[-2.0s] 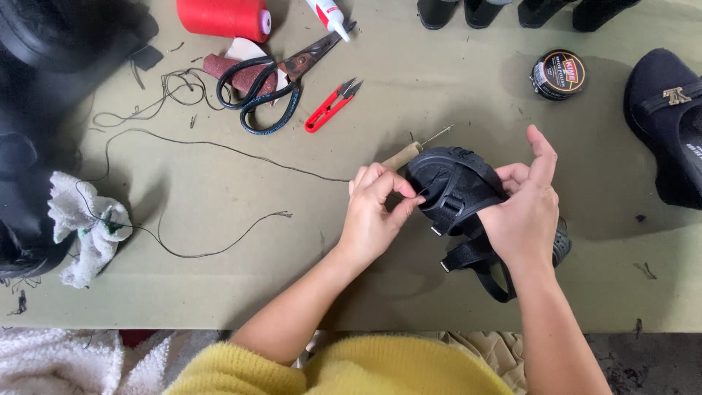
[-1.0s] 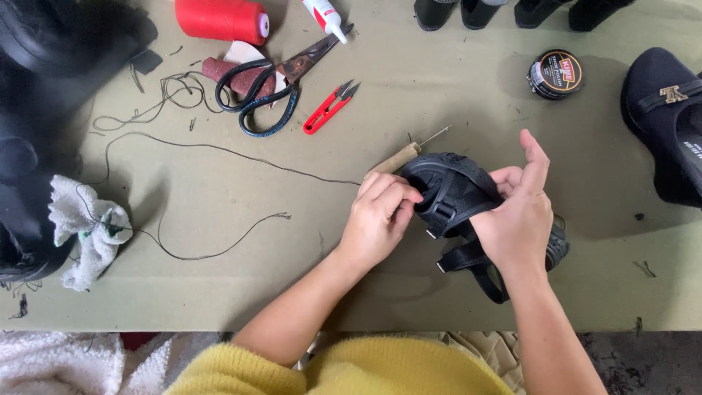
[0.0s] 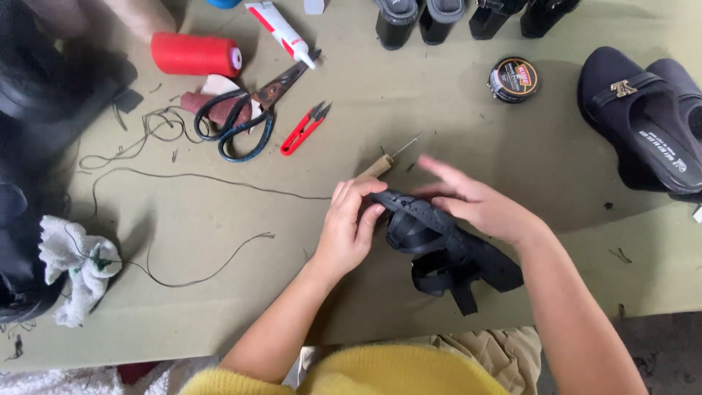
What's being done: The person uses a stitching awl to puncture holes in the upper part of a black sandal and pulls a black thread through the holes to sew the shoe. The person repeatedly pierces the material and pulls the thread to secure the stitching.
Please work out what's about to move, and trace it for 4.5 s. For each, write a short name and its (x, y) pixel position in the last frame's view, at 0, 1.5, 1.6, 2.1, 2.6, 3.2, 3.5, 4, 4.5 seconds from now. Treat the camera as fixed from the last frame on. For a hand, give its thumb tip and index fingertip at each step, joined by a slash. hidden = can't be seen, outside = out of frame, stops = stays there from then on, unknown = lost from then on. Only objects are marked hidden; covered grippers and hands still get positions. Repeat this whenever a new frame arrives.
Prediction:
black strappy sandal: (448, 244) (452, 245) (449, 245) (453, 247) (454, 252) (475, 277) (481, 277) (474, 279) (497, 288)
long black thread: (313, 197) (445, 193) (449, 190) (480, 186) (484, 176) (517, 158) (522, 182) (502, 208) (571, 200)
left hand: (379, 202)/(385, 186) (382, 207)/(391, 189) (383, 209)/(393, 190) (378, 213)/(391, 197) (379, 214)/(391, 199) (447, 198)/(479, 176) (451, 206)/(443, 228) (430, 204)/(435, 229) (525, 199)/(533, 211)
right hand: (438, 201)/(420, 160) (467, 190)/(459, 202) (468, 181)/(461, 191) (655, 83)/(623, 116) outside outside outside outside outside

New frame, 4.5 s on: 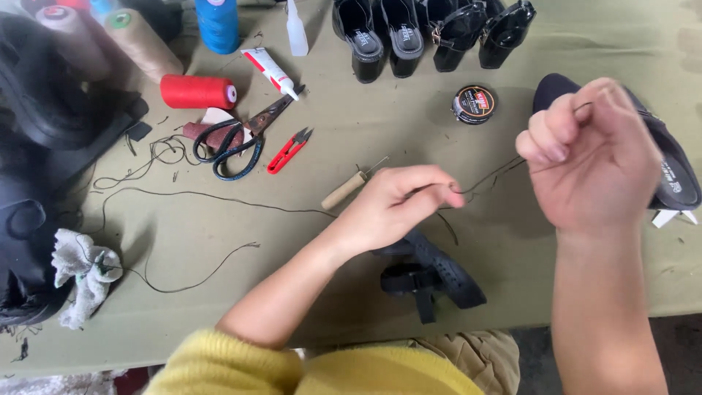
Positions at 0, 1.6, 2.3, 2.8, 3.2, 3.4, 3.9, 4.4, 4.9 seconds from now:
black strappy sandal: (430, 266) (425, 257) (425, 259) (429, 268) (429, 268) (421, 257) (409, 251) (413, 239) (402, 244)
long black thread: (477, 187) (432, 202) (453, 190) (543, 196) (483, 197) (467, 209) (288, 209) stops
left hand: (446, 189)/(457, 200) (398, 192)/(406, 195) (397, 191)/(404, 199) (515, 198)/(517, 202) (445, 193)/(437, 207) (388, 198)/(400, 194) (364, 204)/(378, 195) (363, 207)/(373, 188) (361, 207)/(369, 184)
right hand: (594, 98)/(585, 124) (461, 199)/(459, 203) (676, 182)/(669, 182) outside/(699, 139) unknown

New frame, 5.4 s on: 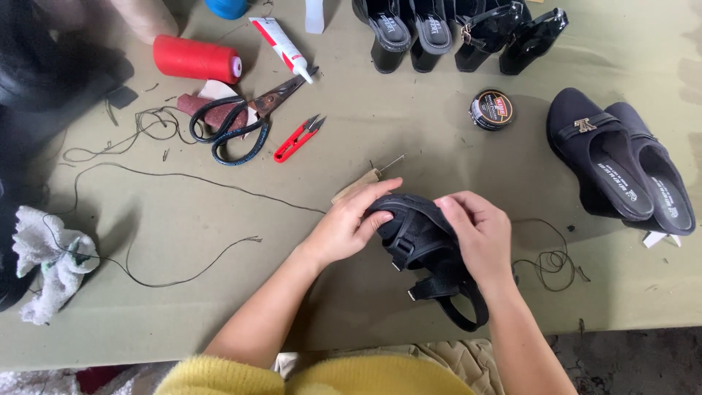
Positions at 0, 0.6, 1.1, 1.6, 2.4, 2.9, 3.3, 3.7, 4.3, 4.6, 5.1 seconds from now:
long black thread: (307, 207) (307, 207) (314, 210) (314, 207) (319, 218) (314, 216) (312, 215) (305, 212) (476, 203) (482, 203) (291, 209)
left hand: (389, 212)/(400, 182) (394, 210)/(381, 202) (387, 222)/(377, 220) (393, 217)/(381, 213) (381, 226)/(392, 216) (378, 223)/(386, 231) (377, 224)/(382, 232) (375, 224)/(378, 233) (372, 227)/(376, 235) (371, 228)/(377, 232) (360, 222)/(373, 220)
right hand: (443, 198)/(434, 201) (446, 195)/(446, 212) (440, 197)/(442, 213) (439, 199)/(442, 215) (442, 195)/(445, 213) (445, 191)/(444, 212) (446, 188)/(445, 212) (478, 190)/(472, 210) (603, 214)/(604, 229) (657, 228)/(665, 219) (418, 256)/(448, 190)

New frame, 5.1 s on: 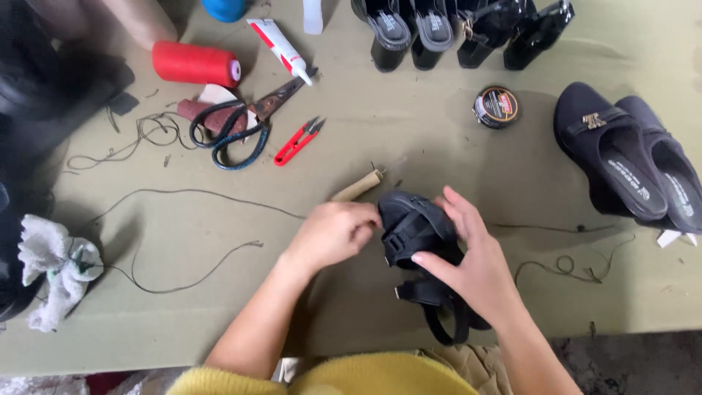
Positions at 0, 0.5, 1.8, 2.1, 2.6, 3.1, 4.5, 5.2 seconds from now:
black strappy sandal: (430, 259) (427, 256) (427, 247) (430, 249) (424, 249) (418, 248) (427, 254) (442, 269)
wooden-handled stitching awl: (369, 182) (369, 182) (369, 243) (372, 240) (369, 242) (369, 240) (381, 246) (395, 257)
long black thread: (291, 213) (352, 215) stops
left hand: (360, 225)/(373, 223) (318, 168)/(315, 135) (367, 256)/(361, 251) (371, 253)/(364, 249) (366, 255)/(362, 252) (368, 253)/(363, 250) (377, 255)/(380, 268) (396, 271)/(393, 268)
right hand: (419, 260)/(449, 192) (419, 258)/(452, 194) (445, 233)/(418, 218) (449, 235)/(420, 221) (435, 230)/(413, 223) (427, 228)/(410, 221) (428, 248)/(429, 225) (441, 260)/(450, 239)

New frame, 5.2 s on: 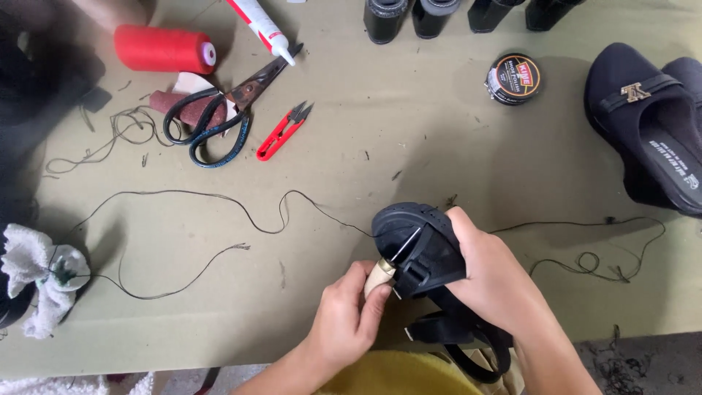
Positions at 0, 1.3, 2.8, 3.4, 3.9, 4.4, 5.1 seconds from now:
black strappy sandal: (437, 283) (392, 324) (408, 277) (407, 276) (407, 274) (407, 273) (406, 281)
wooden-handled stitching awl: (383, 271) (347, 290) (365, 282) (371, 275) (376, 271) (376, 270) (368, 245)
left hand: (383, 287)/(383, 280) (346, 306)/(340, 288) (361, 300)/(342, 298) (369, 293)/(348, 286) (372, 286)/(352, 287) (370, 287)/(352, 287) (357, 263)/(345, 247)
right hand: (436, 272)/(447, 249) (392, 312)/(413, 264) (423, 280)/(421, 251) (425, 280)/(421, 251) (423, 278)/(420, 249) (424, 277)/(419, 248) (404, 287)/(425, 228)

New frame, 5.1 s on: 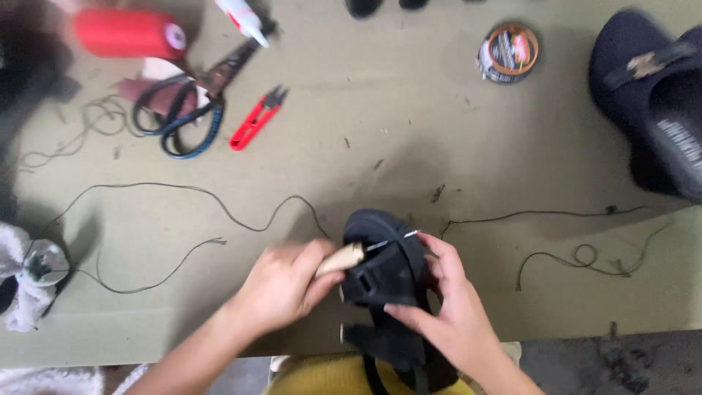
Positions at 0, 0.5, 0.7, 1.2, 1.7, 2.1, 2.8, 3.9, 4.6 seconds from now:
black strappy sandal: (391, 296) (363, 277) (357, 281) (367, 283) (369, 284) (367, 283) (365, 281) (367, 282) (370, 246)
wooden-handled stitching awl: (351, 255) (319, 225) (312, 228) (313, 230) (312, 230) (314, 228) (313, 229) (315, 227) (320, 212)
long black thread: (314, 214) (314, 214) (314, 214) (426, 207) (474, 179) (458, 176) (393, 220) (380, 205) (241, 250)
left hand: (338, 274)/(327, 256) (313, 245)/(312, 238) (309, 245)/(309, 240) (311, 245)/(309, 244) (307, 246)/(301, 247) (308, 245)/(303, 246) (310, 247)/(307, 244) (310, 245)/(309, 242) (324, 234)/(323, 231)
right hand: (387, 303)/(414, 237) (340, 277)/(359, 218) (340, 292)/(343, 236) (445, 208)/(439, 211) (667, 190)/(659, 187) outside (377, 197)/(363, 188) (376, 218)/(364, 228) (376, 237)/(350, 172)

